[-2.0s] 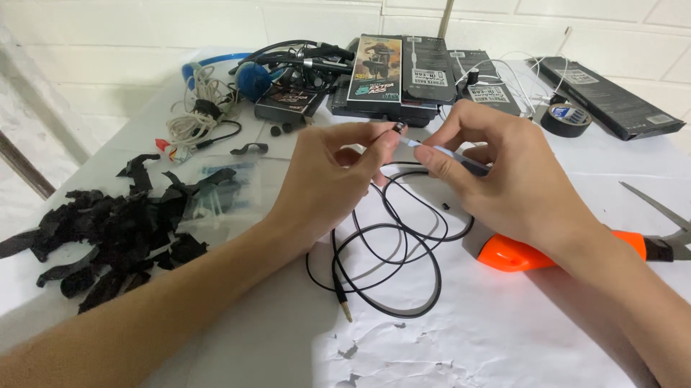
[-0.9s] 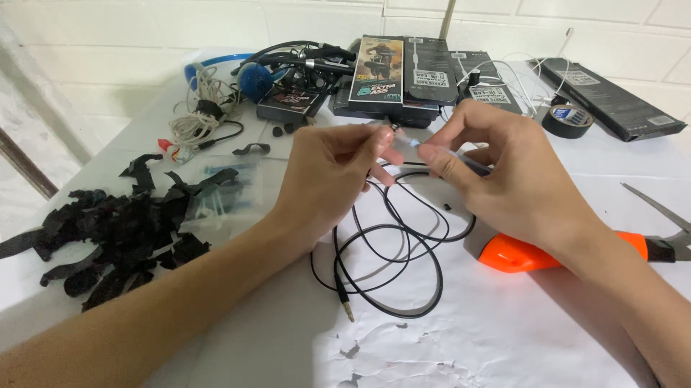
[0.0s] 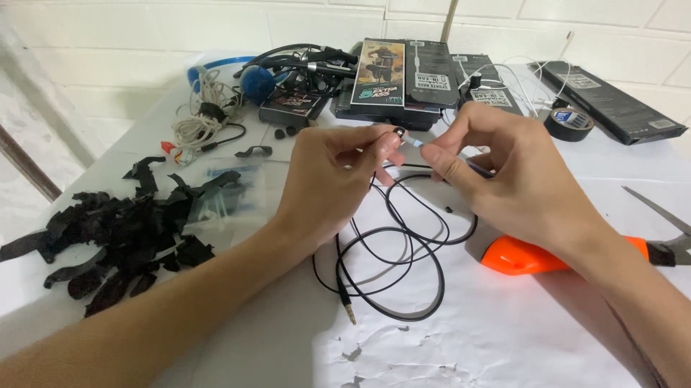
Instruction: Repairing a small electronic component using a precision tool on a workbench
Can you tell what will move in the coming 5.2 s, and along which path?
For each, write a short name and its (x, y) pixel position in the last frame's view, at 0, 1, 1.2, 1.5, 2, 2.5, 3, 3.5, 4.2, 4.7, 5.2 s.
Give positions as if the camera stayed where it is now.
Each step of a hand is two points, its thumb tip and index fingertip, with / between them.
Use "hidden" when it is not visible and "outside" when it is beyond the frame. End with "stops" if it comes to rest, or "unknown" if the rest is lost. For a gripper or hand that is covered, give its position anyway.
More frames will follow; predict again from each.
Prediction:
light blue and gray precision knife: (460, 162) (457, 150) (468, 150) (471, 146) (467, 155) (455, 162) (453, 159) (451, 162) (459, 158) (457, 157) (447, 162)
left hand: (393, 138)/(403, 136) (389, 148)/(403, 138) (393, 148)/(407, 141) (395, 149)/(404, 142) (396, 149)/(405, 146) (399, 146)/(405, 151) (393, 146)/(406, 160) (397, 145)/(406, 165) (394, 144)/(404, 141) (403, 150)/(405, 138) (400, 150)/(407, 137)
right hand: (426, 151)/(446, 168) (432, 143)/(447, 154) (437, 139)/(455, 150) (444, 131)/(461, 145) (436, 143)/(455, 156) (424, 156)/(445, 166) (423, 154)/(439, 162) (422, 159)/(434, 165) (431, 149)/(449, 157) (430, 147)/(444, 162) (419, 160)/(439, 169)

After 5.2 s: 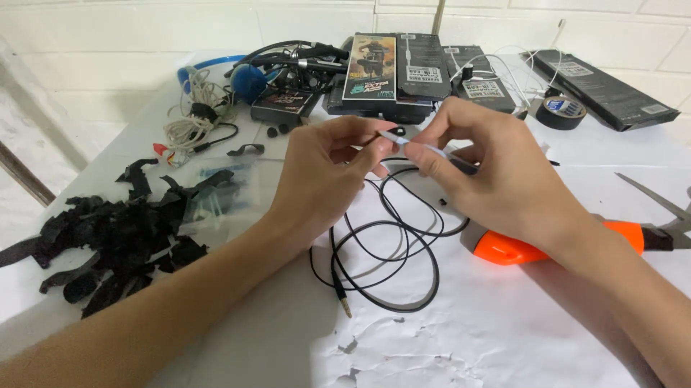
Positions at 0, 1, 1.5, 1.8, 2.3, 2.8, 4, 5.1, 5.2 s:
black wired earbud: (396, 131) (388, 131) (390, 122) (390, 126) (390, 124) (390, 126) (381, 119) (385, 124) (386, 123)
light blue and gray precision knife: (437, 153) (448, 141) (449, 145) (445, 151) (446, 148) (441, 156) (437, 154) (445, 153) (445, 152)
left hand: (390, 142)/(397, 130) (376, 128)/(388, 137) (385, 134)/(395, 120) (385, 132)/(394, 126) (387, 131)/(393, 124) (388, 133)/(393, 131) (374, 127)/(388, 124) (379, 133)/(388, 128) (380, 133)/(389, 129)
right hand: (409, 152)/(429, 160) (424, 136)/(437, 145) (421, 137)/(438, 146) (417, 149)/(432, 156) (418, 144)/(436, 152) (411, 154)/(429, 163) (407, 169)/(405, 139) (406, 163)/(402, 140) (406, 160)/(408, 138)

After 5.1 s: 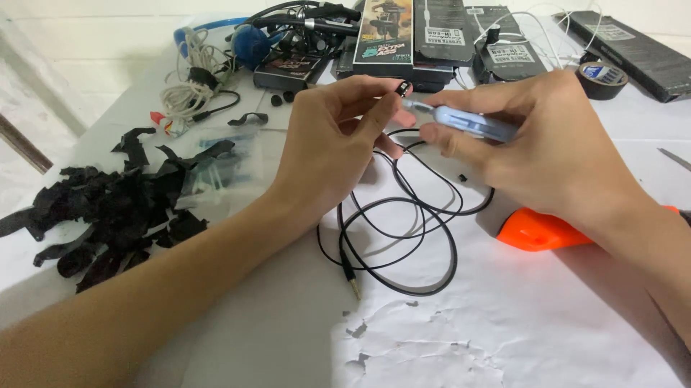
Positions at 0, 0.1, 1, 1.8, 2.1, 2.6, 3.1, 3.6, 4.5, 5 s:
light blue and gray precision knife: (471, 122) (472, 120) (472, 114) (476, 108) (480, 110) (482, 109) (484, 110) (479, 118) (483, 112) (471, 126)
left hand: (397, 99)/(406, 94) (398, 98)/(408, 94) (405, 100)/(413, 99) (395, 95)/(408, 101) (406, 99)/(421, 85) (407, 96)/(426, 92) (408, 97)/(422, 92) (405, 101)/(418, 98) (403, 100)/(414, 92) (397, 97)/(409, 90)
right hand: (426, 133)/(422, 108) (426, 130)/(429, 106) (445, 108)/(441, 115) (446, 111)/(438, 89) (446, 111)/(441, 88) (448, 109)/(440, 92) (449, 109)/(437, 95) (449, 118)/(436, 115) (452, 110)/(442, 99) (441, 128)/(426, 134)

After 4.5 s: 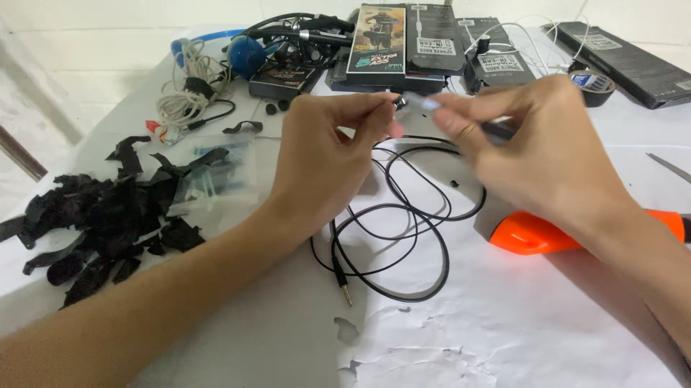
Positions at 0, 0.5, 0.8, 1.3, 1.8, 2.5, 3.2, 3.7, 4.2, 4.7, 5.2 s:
light blue and gray precision knife: (471, 120) (460, 133) (464, 129) (464, 130) (465, 128) (468, 124) (464, 131) (464, 132) (466, 126) stops
right hand: (440, 118)/(431, 107) (430, 135)/(416, 141) (432, 127)/(425, 139) (434, 130)/(417, 125) (433, 131)/(422, 116) (438, 126)/(430, 121) (432, 134)/(417, 121) (433, 135)/(413, 124) (434, 127)/(422, 119) (435, 122)/(425, 115) (439, 121)/(432, 111)

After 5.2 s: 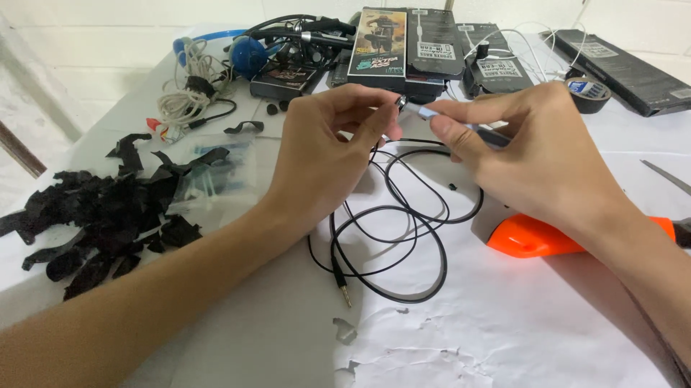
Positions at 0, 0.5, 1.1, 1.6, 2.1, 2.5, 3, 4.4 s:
light blue and gray precision knife: (466, 126) (466, 126) (468, 128) (470, 126) (470, 123) (467, 126) (467, 127) (478, 111)
left hand: (397, 109)/(406, 107) (397, 108)/(406, 109) (394, 119)/(405, 103) (401, 117)/(406, 105) (399, 107)/(411, 119) (393, 105)/(402, 139) (393, 103)/(395, 146) (400, 101)/(408, 101)
right hand: (439, 125)/(431, 115) (437, 124)/(429, 117) (437, 128)/(430, 121) (440, 123)/(433, 119) (441, 118)/(437, 111) (438, 122)/(436, 136) (440, 122)/(433, 134) (449, 102)/(455, 144)

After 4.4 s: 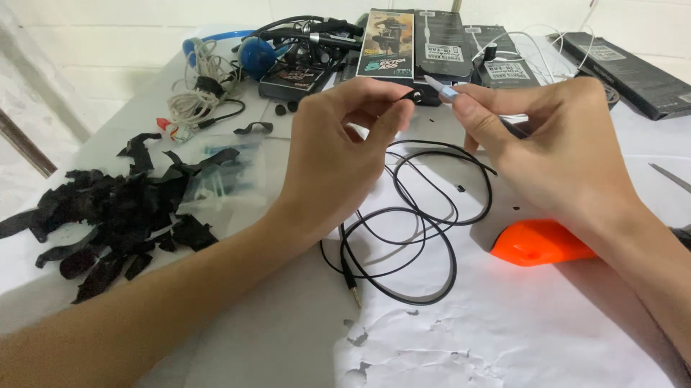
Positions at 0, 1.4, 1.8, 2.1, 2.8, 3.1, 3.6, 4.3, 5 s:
black wired earbud: (412, 97) (420, 93) (419, 105) (419, 110) (413, 109) (412, 109) (416, 101) (410, 101) (407, 93)
light blue and gray precision knife: (488, 114) (485, 132) (480, 139) (477, 145) (468, 145) (465, 138) (470, 137) (470, 139) (476, 125)
left hand: (410, 103)/(418, 103) (411, 96)/(414, 122) (423, 106)/(429, 110) (419, 113)/(431, 101) (415, 114)/(423, 104) (407, 118)/(423, 104) (412, 114)/(408, 96) (417, 117)/(407, 105) (408, 100)/(408, 105)
right hand: (459, 105)/(464, 146) (451, 127)/(436, 121) (449, 139)/(430, 130) (445, 142)/(429, 129) (434, 149)/(423, 127) (439, 142)/(427, 122) (442, 133)/(428, 145) (437, 145)/(439, 105) (447, 130)/(450, 109)

